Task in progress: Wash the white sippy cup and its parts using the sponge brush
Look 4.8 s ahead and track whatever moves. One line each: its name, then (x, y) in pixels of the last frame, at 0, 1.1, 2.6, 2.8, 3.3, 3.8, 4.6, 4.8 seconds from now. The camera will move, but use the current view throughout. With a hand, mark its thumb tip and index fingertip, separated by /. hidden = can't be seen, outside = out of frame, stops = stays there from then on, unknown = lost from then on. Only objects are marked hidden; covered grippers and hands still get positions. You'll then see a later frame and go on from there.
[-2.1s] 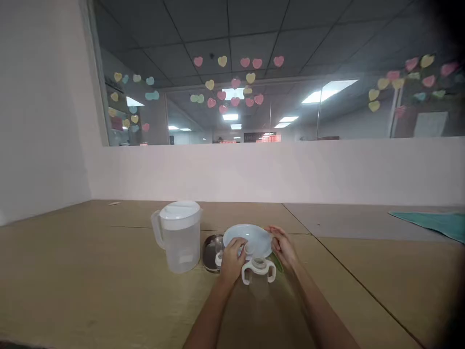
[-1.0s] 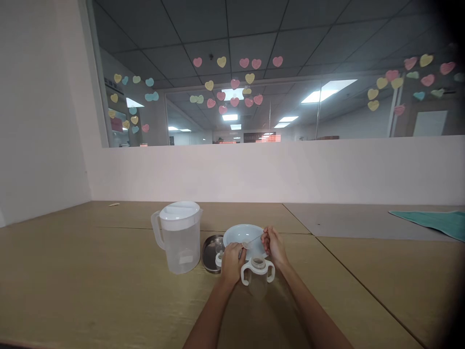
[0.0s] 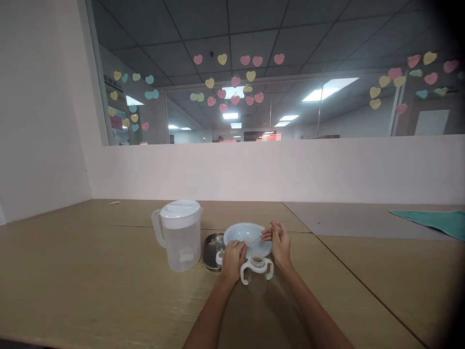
right hand: (272, 222)/(270, 225) (265, 224)/(265, 226) (256, 233)/(257, 233) (257, 233)/(258, 232) (256, 234)/(257, 233) (254, 237)/(254, 237) (262, 227)/(262, 248) (259, 229)/(260, 249)

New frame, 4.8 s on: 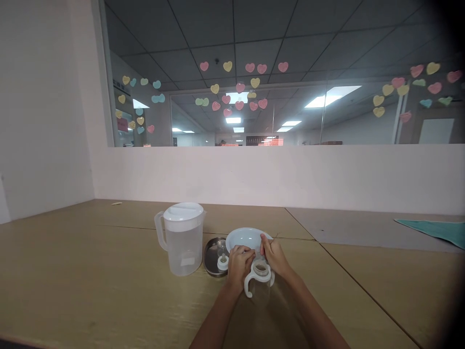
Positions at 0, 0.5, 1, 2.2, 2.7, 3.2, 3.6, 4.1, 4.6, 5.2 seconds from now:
right hand: (262, 234)/(263, 255) (274, 228)/(268, 246) (259, 235)/(254, 252) (253, 241)/(257, 248) (257, 238)/(261, 251) (274, 235)/(274, 251) (290, 231)/(290, 252) (272, 235)/(276, 246) (269, 243)/(270, 246) (249, 249)/(246, 246)

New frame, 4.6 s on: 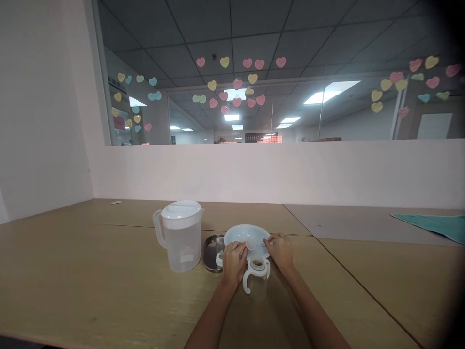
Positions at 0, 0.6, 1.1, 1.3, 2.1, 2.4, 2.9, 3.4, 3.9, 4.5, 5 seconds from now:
thin straw brush: (260, 247) (253, 247) (245, 247) (242, 247) stops
weighted straw with round valve: (249, 245) (246, 244) (246, 248) (254, 254) (258, 235) (268, 228) (261, 236) (261, 235) (263, 235) (257, 238) (250, 248)
left hand: (246, 247)/(250, 248) (246, 247)/(249, 248) (238, 240)/(243, 240) (234, 241)/(246, 241) (256, 267)/(265, 260) (258, 269)/(265, 263) (260, 271)/(259, 269) (260, 269)/(257, 263) (259, 272)/(259, 263) (256, 267)/(256, 262) (224, 248)/(223, 247)
right hand: (267, 239)/(268, 242) (247, 245)/(244, 243) (258, 247)/(250, 248) (262, 252)/(251, 253) (257, 234)/(256, 231) (265, 225)/(267, 222) (256, 234)/(256, 230) (258, 232)/(257, 229) (259, 230)/(261, 227) (254, 238)/(253, 235) (249, 253)/(248, 247)

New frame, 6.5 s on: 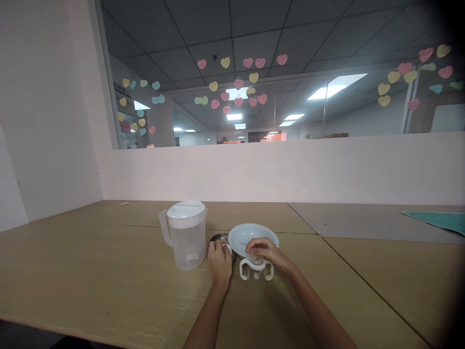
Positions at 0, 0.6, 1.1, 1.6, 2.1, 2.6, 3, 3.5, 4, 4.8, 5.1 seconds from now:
white screw lid with spout: (228, 249) (249, 238) (251, 240) (256, 241) (252, 237) (252, 245) (252, 253) (258, 253) stops
left hand: (224, 245)/(226, 243) (245, 249)/(250, 245) (244, 247)/(246, 244) (245, 251)/(248, 248) (244, 247)/(247, 243) (244, 249)/(245, 252) (251, 262)/(255, 255) (254, 264)/(256, 254) (257, 270)/(253, 243) (258, 271)/(251, 241) (259, 271)/(254, 249)
right hand: (250, 250)/(248, 253) (250, 239)/(243, 230) (247, 243)/(246, 232) (256, 241)/(249, 231) (250, 241)/(249, 230) unknown

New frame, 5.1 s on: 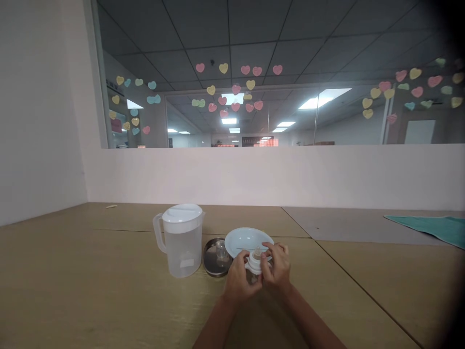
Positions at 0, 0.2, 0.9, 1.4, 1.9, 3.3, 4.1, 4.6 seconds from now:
left hand: (257, 277)/(252, 254) (258, 277)/(252, 258) (254, 270)/(250, 260) (258, 276)/(249, 249) (255, 279)/(245, 243) (257, 278)/(246, 244) (226, 254)/(228, 245) (226, 260)/(225, 249)
right hand: (263, 255)/(261, 246) (260, 262)/(256, 260) (254, 270)/(246, 266) (259, 256)/(258, 243) (251, 256)/(249, 244) (251, 258)/(255, 257) stops

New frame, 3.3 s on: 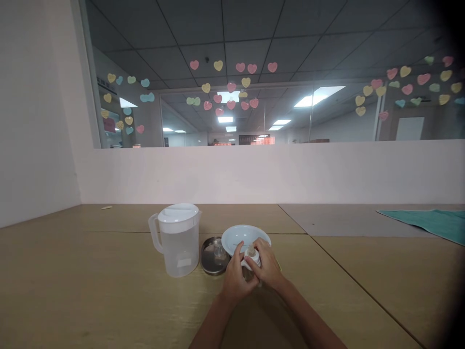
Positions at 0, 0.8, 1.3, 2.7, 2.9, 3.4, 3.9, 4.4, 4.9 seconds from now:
clear dome cap: (219, 251) (218, 247) (217, 244) (216, 242) (216, 242) (217, 243) (215, 243) (214, 242) (246, 251)
left hand: (253, 275)/(243, 242) (223, 253)/(225, 243) (223, 258)/(223, 248) (224, 256)/(224, 243) (223, 257)/(225, 244) (223, 258)/(225, 246) (222, 255)/(222, 249) (219, 246)/(218, 244) (247, 262)/(249, 257)
right hand: (248, 255)/(252, 254) (249, 256)/(252, 256) (248, 256)/(252, 256) (246, 256)/(250, 256) (246, 256)/(250, 256) (246, 256)/(250, 256) (246, 256)/(249, 255) (246, 257)/(249, 254) (249, 259)/(253, 235)

